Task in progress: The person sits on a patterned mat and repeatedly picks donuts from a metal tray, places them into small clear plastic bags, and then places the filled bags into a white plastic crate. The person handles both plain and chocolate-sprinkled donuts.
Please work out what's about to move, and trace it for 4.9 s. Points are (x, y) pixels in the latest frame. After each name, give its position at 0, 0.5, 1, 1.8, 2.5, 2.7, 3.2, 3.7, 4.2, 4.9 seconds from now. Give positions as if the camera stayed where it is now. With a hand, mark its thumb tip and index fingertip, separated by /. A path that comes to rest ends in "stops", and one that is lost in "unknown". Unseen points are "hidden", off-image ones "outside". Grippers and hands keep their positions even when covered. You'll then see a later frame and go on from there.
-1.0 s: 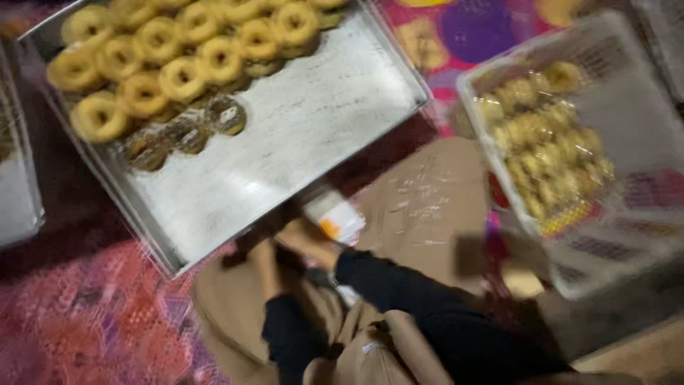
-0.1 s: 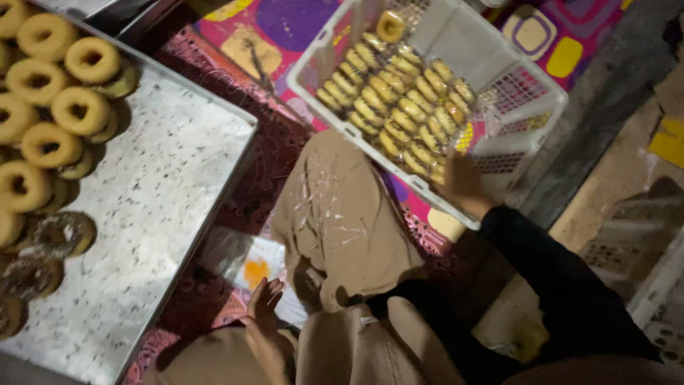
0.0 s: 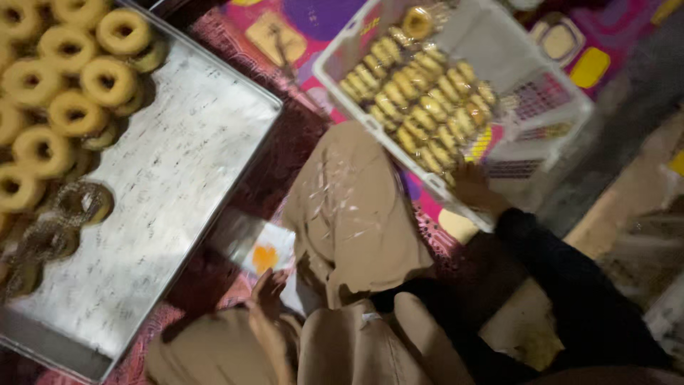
chocolate-sprinkled donut: (84, 203) (84, 203) (84, 203) (113, 238) (245, 382) outside outside (219, 361) (202, 303) (202, 303)
chocolate-sprinkled donut: (50, 240) (50, 240) (50, 240) (50, 240) (50, 240) (50, 240) (50, 240) (50, 240) (50, 240) (43, 253)
clear plastic bag with orange logo: hidden (250, 267) (229, 274) (79, 367) outside outside outside (218, 365) (202, 303) (202, 303)
clear plastic bag with orange logo: hidden hidden hidden (225, 282) (225, 282) (225, 282) (225, 282) (225, 282) (214, 278) outside
left hand: (247, 301)/(269, 271) (258, 271)/(236, 277) (237, 266)/(246, 260) outside/(66, 361) outside outside outside (197, 383)/outside (224, 275)/(234, 268) outside
right hand: (457, 170)/(466, 150) (264, 258)/(255, 250) (252, 282)/(242, 283) (122, 263)/(88, 230) outside outside (287, 296)/(274, 282) (251, 294)/(246, 289) (248, 284)/(234, 282) (46, 288)/(26, 248)

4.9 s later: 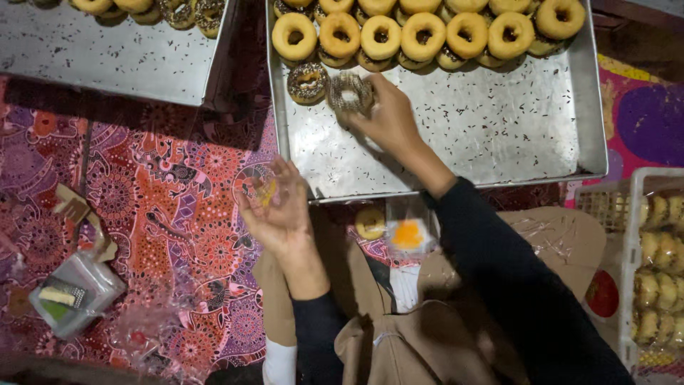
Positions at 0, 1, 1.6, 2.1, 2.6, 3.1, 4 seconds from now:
chocolate-sprinkled donut: (349, 94) outside (361, 266) (362, 226) (371, 236) (371, 236) hidden
chocolate-sprinkled donut: (307, 83) (307, 83) (307, 83) (307, 83) (307, 83) (307, 83) (393, 278)
clear plastic bag with orange logo: (264, 190) (477, 370) (365, 258) (362, 227) (371, 236) (371, 236) hidden
clear plastic bag with orange logo: (408, 230) (408, 230) (408, 230) (390, 227) (417, 210) (240, 193) (384, 263)
left hand: (238, 195)/(252, 182) (446, 368)/(446, 370) (341, 244)/(338, 244) (345, 230)/(339, 225) (445, 250)/(447, 236) (197, 201)/(211, 192) (355, 261)/(359, 230)
right hand: (344, 119)/(362, 86) outside/(475, 364) (386, 262)/(381, 244) (394, 223)/(403, 216) (426, 250)/(417, 229) (303, 117)/(325, 70) (418, 300)/(407, 288)

